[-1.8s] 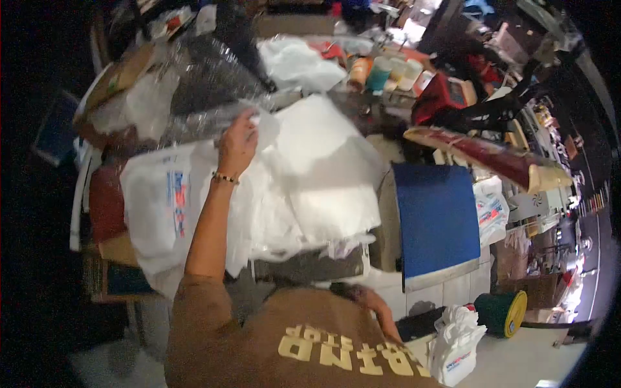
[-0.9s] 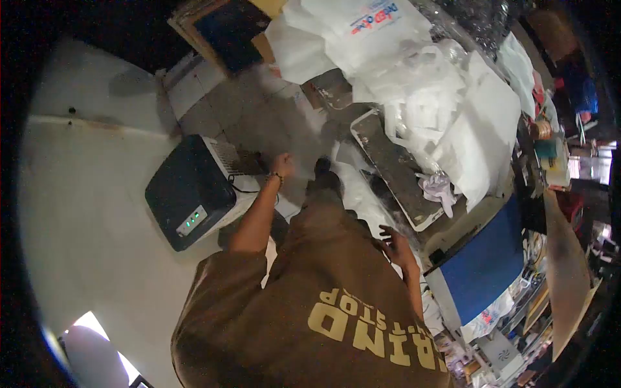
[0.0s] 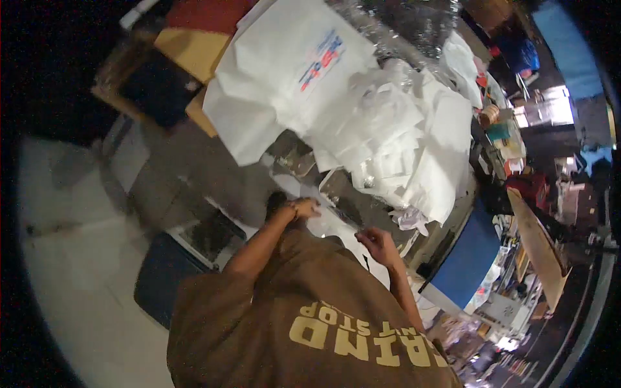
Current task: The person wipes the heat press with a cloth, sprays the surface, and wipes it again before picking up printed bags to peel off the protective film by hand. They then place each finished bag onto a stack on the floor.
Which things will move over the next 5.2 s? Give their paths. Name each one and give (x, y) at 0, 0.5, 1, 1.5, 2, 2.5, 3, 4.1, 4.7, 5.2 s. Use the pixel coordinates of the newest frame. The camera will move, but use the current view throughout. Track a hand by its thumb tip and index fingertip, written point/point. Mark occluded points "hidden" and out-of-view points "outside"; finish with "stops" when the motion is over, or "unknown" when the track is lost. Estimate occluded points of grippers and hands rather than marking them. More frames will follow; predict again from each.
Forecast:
white printed tote bag: (309, 66) (316, 57) (380, 66) (362, 135) (409, 159) (414, 152) (406, 166) (412, 172) (412, 173) (408, 177)
left hand: (319, 209)/(318, 201) (311, 91)/(311, 87) (372, 29)/(375, 18) (358, 146)/(371, 142) (378, 173)/(387, 173) (380, 124)/(387, 123) (397, 134)/(397, 120) (441, 200)/(445, 193) (442, 209)/(443, 203) (443, 189)/(438, 187)
right hand: (357, 237)/(359, 234) (353, 159)/(352, 164) (429, 139)/(398, 129) (460, 158)/(443, 146) (436, 247)/(438, 239) (447, 193)/(458, 195) (428, 218)/(430, 208) (428, 216)/(430, 206) (428, 221)/(428, 210) (428, 221)/(428, 212)

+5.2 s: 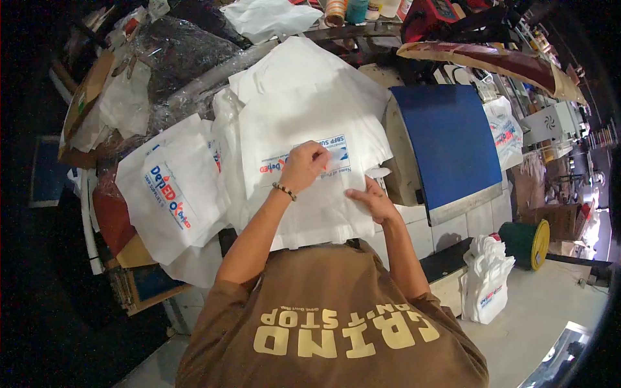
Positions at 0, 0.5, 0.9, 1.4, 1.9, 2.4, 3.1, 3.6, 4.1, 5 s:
white printed tote bag: (307, 167) (308, 167) (309, 167) (309, 167) (308, 168) (356, 163) (548, 304) (502, 303) (495, 292) (495, 292)
clear protective film: (325, 157) (310, 152) (292, 147) (275, 138) (259, 122) (303, 167) (391, 258) (430, 281) (451, 245) hidden
left hand: (327, 152)/(325, 154) (305, 134)/(302, 137) (287, 120)/(285, 123) (275, 107)/(274, 109) (260, 94)/(259, 96) (214, 93)/(215, 97) (402, 242)/(394, 232) (436, 273)/(433, 268) (436, 262)/(443, 256) (187, 226)/(181, 248)
right hand: (346, 191)/(344, 179) (348, 192)/(346, 179) (350, 192)/(348, 179) (350, 193)/(348, 181) (351, 193)/(350, 180) (395, 209)/(398, 191) (525, 316)/(528, 313) (490, 302)/(488, 299) (466, 296)/(463, 295) (416, 258)/(412, 255)

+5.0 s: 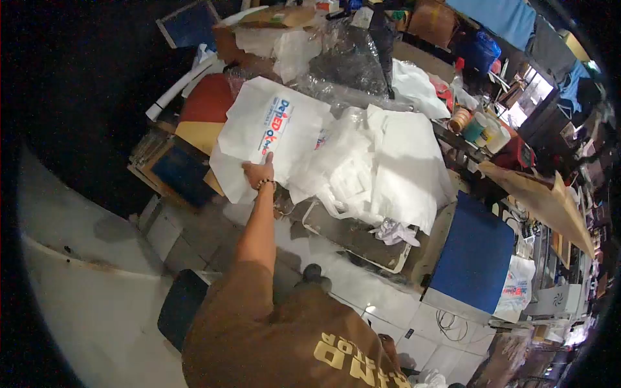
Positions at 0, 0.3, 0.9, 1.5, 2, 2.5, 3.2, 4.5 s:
white printed tote bag: (274, 128) (272, 128) (406, 137) (391, 188) (395, 193) (397, 195) (404, 197) (408, 190)
clear protective film: hidden hidden hidden hidden (400, 205) (404, 205) (394, 189) (369, 141)
left hand: (267, 153)/(245, 161) (246, 144)/(236, 146) (366, 78)/(361, 69) (403, 219)/(408, 210) (401, 222)/(403, 216) (404, 201)/(402, 202) (402, 170)/(399, 170) (381, 121)/(378, 123)
right hand: (382, 335)/(380, 332) (364, 295)/(363, 292) (433, 195)/(439, 186) (400, 234)/(402, 224) (397, 239)/(403, 224) (395, 242)/(401, 226) (395, 247)/(401, 233) (401, 250)/(409, 235)

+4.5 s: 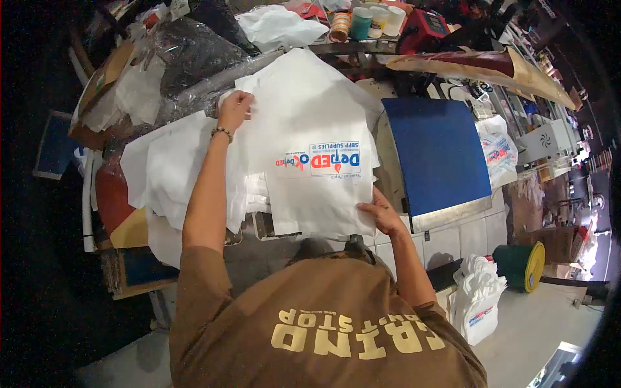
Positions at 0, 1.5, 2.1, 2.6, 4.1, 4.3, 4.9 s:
white printed tote bag: (318, 163) (503, 333) (479, 316) (483, 312) stops
white printed tote bag: (180, 170) (180, 170) (180, 170) (180, 170) (266, 127) (289, 148) (296, 152)
clear protective film: (254, 121) (372, 251) (398, 257) (344, 252) hidden hidden hidden
left hand: (250, 94)/(250, 96) (378, 235)/(373, 223) (417, 265)/(418, 255) (342, 232)/(335, 232) (216, 152)/(211, 138) (253, 175)/(249, 165) (336, 164)/(332, 152)
right hand: (359, 204)/(358, 182) (475, 322)/(476, 317) (453, 312)/(449, 308) (424, 286)/(419, 286) (352, 130)/(341, 120) (343, 180)/(344, 176) (340, 177)/(343, 156)

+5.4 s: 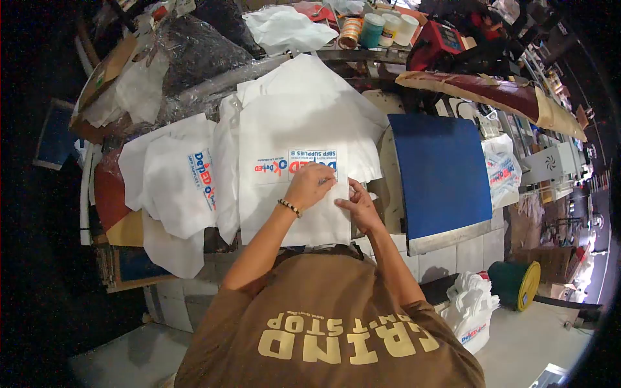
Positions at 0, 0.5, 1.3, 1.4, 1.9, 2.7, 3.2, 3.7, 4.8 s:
white printed tote bag: (295, 170) (297, 178) (303, 181) (303, 181) (302, 179) (302, 178) (301, 176) (298, 176) (284, 145)
left hand: (335, 180)/(332, 174) (316, 159)/(312, 159) (300, 141)/(298, 143) (295, 139)/(293, 140) (289, 131)/(289, 132) (280, 118)/(277, 118) (276, 163)/(270, 148) (271, 166)/(271, 166) (229, 143)/(219, 139)
right hand: (337, 202)/(340, 178) (339, 201)/(345, 176) (340, 207)/(346, 181) (340, 206)/(345, 181) (341, 206)/(347, 181) (343, 207)/(348, 183) (343, 206)/(348, 183) (344, 207)/(350, 183) (337, 155)/(353, 142)

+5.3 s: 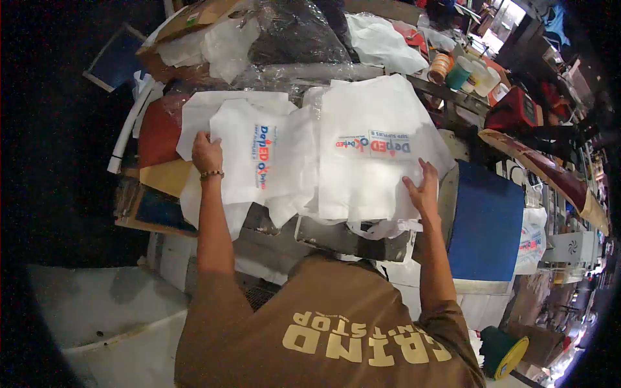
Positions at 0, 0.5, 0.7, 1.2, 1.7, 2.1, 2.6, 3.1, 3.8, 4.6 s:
white printed tote bag: (371, 149) (407, 156) (407, 156) hidden hidden hidden hidden hidden hidden hidden
white printed tote bag: (254, 157) (300, 95) (329, 116) (358, 190) (357, 192) (357, 190) (358, 189) stops
left hand: (217, 138)/(208, 134) (137, 103)/(155, 31) unknown
right hand: (405, 178)/(421, 156) (374, 180)/(414, 125) (404, 192)/(410, 151) (399, 222)/(401, 208) (395, 228)/(398, 207) (395, 221)/(398, 204) (395, 223)/(395, 206) (395, 225)/(396, 207) stops

